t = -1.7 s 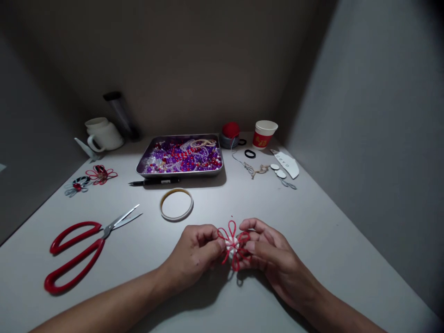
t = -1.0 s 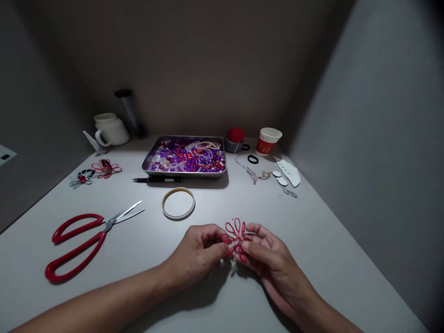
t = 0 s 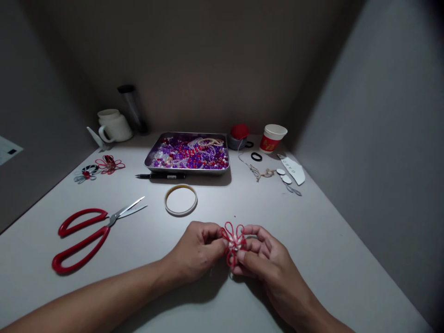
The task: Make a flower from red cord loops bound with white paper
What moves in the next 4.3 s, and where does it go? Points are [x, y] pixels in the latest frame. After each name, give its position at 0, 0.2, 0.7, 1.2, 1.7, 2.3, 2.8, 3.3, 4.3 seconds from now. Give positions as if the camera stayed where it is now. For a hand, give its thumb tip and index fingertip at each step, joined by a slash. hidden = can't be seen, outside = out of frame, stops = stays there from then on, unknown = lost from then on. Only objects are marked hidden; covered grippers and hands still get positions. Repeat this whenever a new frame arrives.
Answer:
red cord flower with white center: [234, 244] [238, 250] [242, 244] [236, 245] [234, 252] [232, 258] [233, 258] [233, 260] [234, 256]
left hand: [230, 243]/[229, 254] [229, 249]/[228, 260] [232, 239]/[230, 255] [236, 247]/[232, 254] [224, 254]/[224, 258] [226, 260]/[222, 260] [226, 261]/[227, 272] [223, 263]/[228, 276] [224, 260]/[224, 271]
right hand: [236, 250]/[244, 232] [250, 241]/[255, 221] [243, 242]/[248, 225] [239, 239]/[251, 229] [243, 253]/[245, 228] [232, 255]/[240, 228] [236, 255]/[240, 228] [238, 258]/[240, 230] [235, 256]/[237, 225]

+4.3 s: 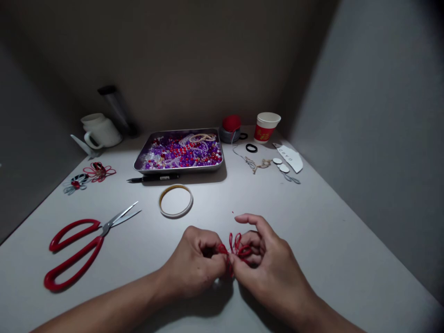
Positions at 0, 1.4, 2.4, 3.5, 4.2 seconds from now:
red cord flower with white center: [232, 255] [232, 255] [235, 245] [235, 255] [231, 252]
left hand: [222, 260]/[223, 272] [225, 260]/[227, 269] [230, 237]/[229, 241] [239, 262]/[231, 266] [233, 246]/[228, 254]
right hand: [234, 255]/[233, 222] [233, 255]/[237, 229] [237, 247]/[243, 223] [237, 254]/[237, 228] [232, 258]/[235, 227]

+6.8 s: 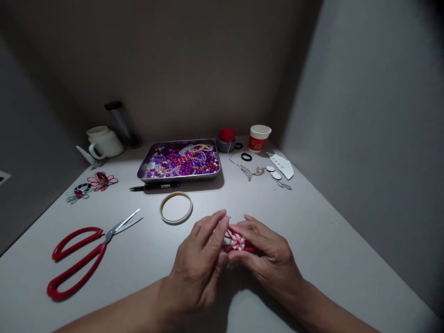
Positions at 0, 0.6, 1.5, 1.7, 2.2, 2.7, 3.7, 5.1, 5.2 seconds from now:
red cord flower with white center: [237, 241] [236, 247] [237, 246] [237, 248] [238, 257] [235, 245] [228, 245] [227, 247] [225, 245]
left hand: [221, 254]/[230, 219] [233, 252]/[240, 264] [220, 242]/[226, 234] [232, 249]/[237, 251] [239, 262]/[236, 276] [222, 250]/[231, 246] [229, 238]/[223, 248] [226, 237]/[222, 254] [223, 235]/[219, 248]
right hand: [229, 255]/[226, 227] [231, 268]/[228, 229] [230, 255]/[226, 238] [229, 257]/[225, 238] [227, 271]/[222, 259] [228, 252]/[235, 265] [222, 262]/[217, 228] [226, 249]/[228, 272] [232, 245]/[229, 263]

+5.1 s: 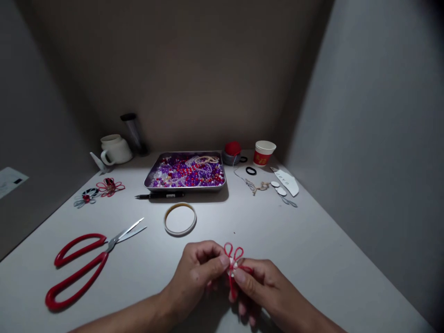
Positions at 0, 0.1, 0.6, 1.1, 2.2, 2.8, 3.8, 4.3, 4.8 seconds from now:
red cord flower with white center: [232, 265] [230, 263] [239, 267] [240, 270] [247, 265] [245, 266] [245, 266] [251, 282] [249, 287]
left hand: [231, 255]/[227, 273] [228, 252]/[223, 267] [239, 261]/[232, 265] [223, 287]/[232, 287] [229, 291]/[244, 266] [236, 295]/[250, 277] [230, 291]/[241, 284] [223, 279]/[234, 274] [223, 284]/[235, 279]
right hand: [232, 268]/[232, 294] [238, 264]/[234, 284] [238, 259]/[241, 271] [249, 262]/[243, 259] [263, 248]/[254, 245] [260, 262]/[249, 261] [256, 263]/[255, 266] [253, 247]/[254, 237] [250, 282]/[241, 250]

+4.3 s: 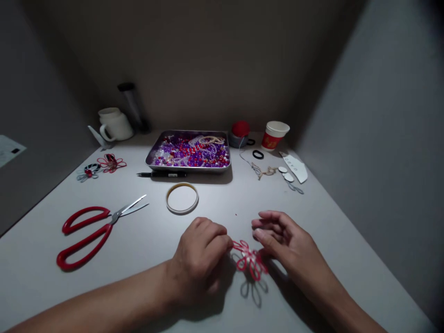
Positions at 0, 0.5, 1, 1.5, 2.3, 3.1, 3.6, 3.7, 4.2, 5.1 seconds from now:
red cord flower with white center: [250, 259] [248, 263] [250, 250] [242, 252] [244, 252] [238, 253] [241, 261] [239, 261] [240, 254] [245, 249]
left hand: [223, 254]/[234, 251] [223, 259]/[235, 256] [230, 252]/[235, 259] [226, 251]/[221, 253] [227, 238]/[234, 263] [229, 257]/[226, 269] [233, 263]/[232, 272] [231, 263]/[232, 274] [234, 257]/[229, 263] [239, 256]/[239, 266]
right hand: [255, 228]/[256, 218] [250, 260]/[242, 229] [248, 251]/[249, 220] [240, 253]/[248, 223] [243, 254]/[247, 228] [239, 257]/[243, 231] [244, 268]/[241, 234] [242, 269]/[240, 236] [243, 265]/[239, 234] [243, 250]/[252, 228]

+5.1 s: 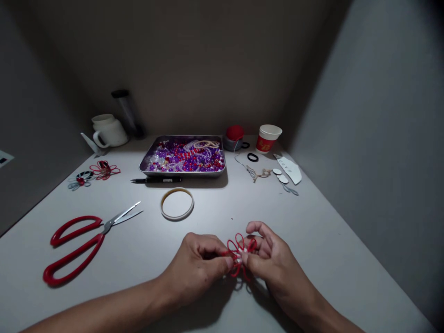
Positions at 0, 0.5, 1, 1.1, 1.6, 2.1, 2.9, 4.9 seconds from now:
red cord flower with white center: [241, 256] [244, 255] [236, 275] [235, 271] [232, 259] [228, 253] [234, 260] [229, 255]
left hand: [235, 263]/[235, 274] [234, 256]/[232, 276] [234, 264]/[231, 269] [232, 262]/[233, 267] [230, 260]/[226, 262] [222, 250]/[220, 255] [227, 265]/[234, 256] [225, 275]/[230, 287]
right hand: [239, 257]/[247, 234] [242, 254]/[253, 232] [235, 279]/[243, 247] [235, 275]/[244, 245] [231, 260]/[240, 236] [238, 256]/[238, 234] [247, 252]/[239, 249] [249, 269]/[236, 271]

